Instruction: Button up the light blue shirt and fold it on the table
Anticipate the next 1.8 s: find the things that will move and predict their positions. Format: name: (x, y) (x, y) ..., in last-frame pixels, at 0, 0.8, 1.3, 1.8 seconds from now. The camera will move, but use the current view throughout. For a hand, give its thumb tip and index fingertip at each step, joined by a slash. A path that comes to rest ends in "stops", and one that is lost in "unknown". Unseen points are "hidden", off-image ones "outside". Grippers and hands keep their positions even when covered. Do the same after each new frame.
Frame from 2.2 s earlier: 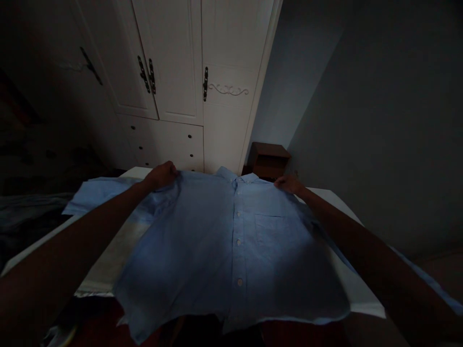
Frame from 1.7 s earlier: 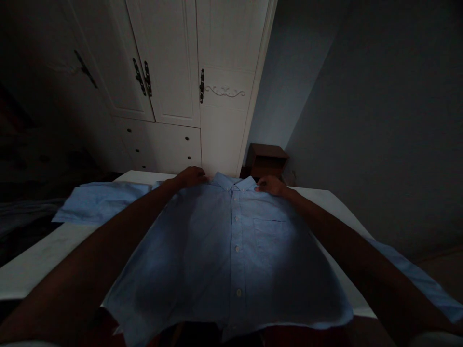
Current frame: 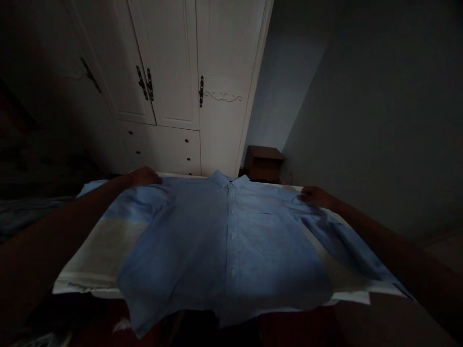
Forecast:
left hand: (162, 180)/(154, 185) (144, 182)/(140, 179) unknown

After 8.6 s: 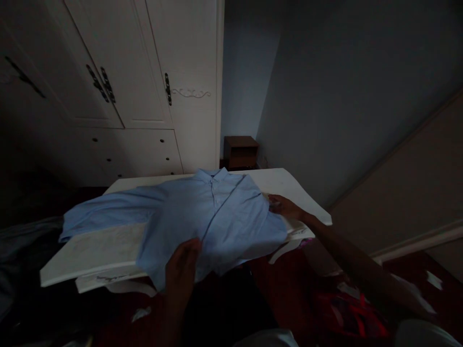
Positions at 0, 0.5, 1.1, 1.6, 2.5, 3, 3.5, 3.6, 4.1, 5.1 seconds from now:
left hand: (199, 247)/(196, 242) (239, 177)/(245, 174) (246, 176)/(250, 177) (248, 173)/(246, 174) (256, 183)/(256, 175) (256, 180)/(253, 172) (239, 194)/(233, 183) (239, 217)/(232, 194) (229, 224)/(224, 206) (229, 223)/(221, 203)
right hand: (271, 209)/(267, 197) (266, 206)/(264, 199) (271, 204)/(266, 201) (279, 203)/(276, 203) (271, 215)/(271, 198) (278, 213)/(272, 202) (273, 203)/(271, 195) (273, 203)/(271, 195) (280, 203)/(279, 203) (212, 182)/(216, 173)

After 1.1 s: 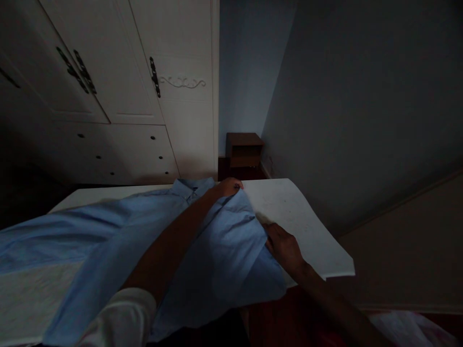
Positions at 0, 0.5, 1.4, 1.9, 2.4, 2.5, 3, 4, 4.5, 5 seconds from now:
light blue button-up shirt: (181, 251) (184, 249) (183, 250) (184, 249) (190, 250) (190, 252) (192, 250) (182, 256) (186, 252) (190, 251)
left hand: (237, 190)/(243, 191) (240, 186)/(239, 186) (250, 202)/(251, 189) (250, 197)/(248, 184) (216, 228)/(213, 207) (212, 267)/(210, 224) (200, 271)/(199, 237) (199, 271)/(196, 233) stops
right hand: (266, 236)/(260, 229) (277, 236)/(274, 235) (264, 255)/(265, 233) (274, 254)/(267, 234) (269, 236)/(268, 222) (269, 235)/(267, 222) (278, 235)/(278, 233) (190, 200)/(197, 187) (176, 184)/(182, 180) (181, 180)/(186, 177)

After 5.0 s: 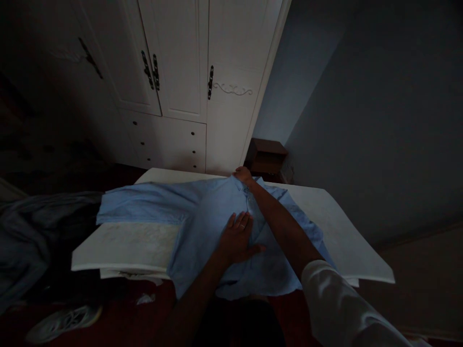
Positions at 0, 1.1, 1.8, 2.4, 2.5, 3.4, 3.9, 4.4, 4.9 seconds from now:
light blue button-up shirt: (244, 232) (252, 234) (248, 239) (247, 242) (247, 242) (250, 254) (254, 251) (255, 240) (254, 243)
left hand: (263, 248)/(253, 219) (110, 205)/(109, 198) (180, 199)/(183, 199) (187, 233)/(193, 228) (184, 233)/(191, 229) (168, 193)/(175, 181) (233, 244)/(241, 238) (199, 226)/(198, 208) (191, 217)/(190, 208)
right hand: (233, 173)/(235, 171) (215, 191)/(214, 185) (210, 195)/(202, 187) (162, 195)/(161, 184) (165, 192)/(163, 185) (304, 165)/(290, 173) (342, 241)/(338, 241) (329, 273)/(317, 267) (343, 310)/(330, 292)

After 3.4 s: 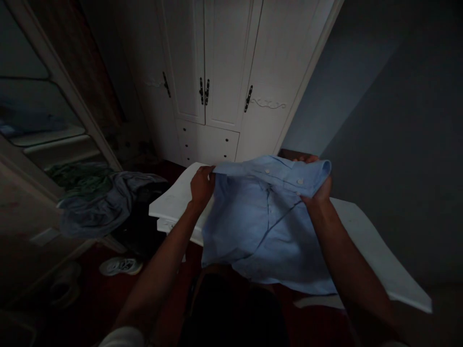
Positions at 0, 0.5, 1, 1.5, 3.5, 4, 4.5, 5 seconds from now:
left hand: (212, 175)/(216, 168) (252, 222)/(259, 220) (228, 206)/(228, 193) (222, 199)/(221, 193) (224, 196)/(221, 203) (219, 204)/(223, 201) (215, 207)/(220, 203) (218, 202)/(223, 199)
right hand: (314, 160)/(303, 166) (349, 231)/(346, 231) (340, 269)/(329, 263) (344, 290)/(336, 280) (251, 184)/(251, 181) unknown

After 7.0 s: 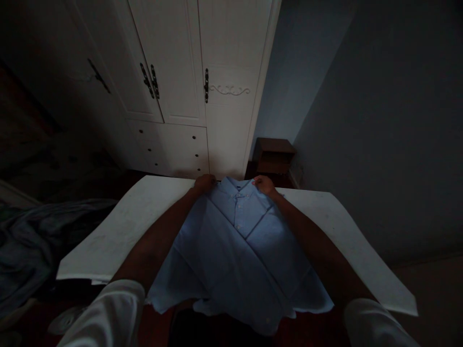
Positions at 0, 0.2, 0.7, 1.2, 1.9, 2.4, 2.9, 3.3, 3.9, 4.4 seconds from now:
light blue button-up shirt: (239, 246) (239, 245) (240, 247) (236, 245) (235, 244) (238, 242) (236, 243) (235, 243) (233, 253) (232, 253)
left hand: (215, 183)/(215, 183) (214, 181)/(214, 182) (243, 179)/(242, 178) unknown

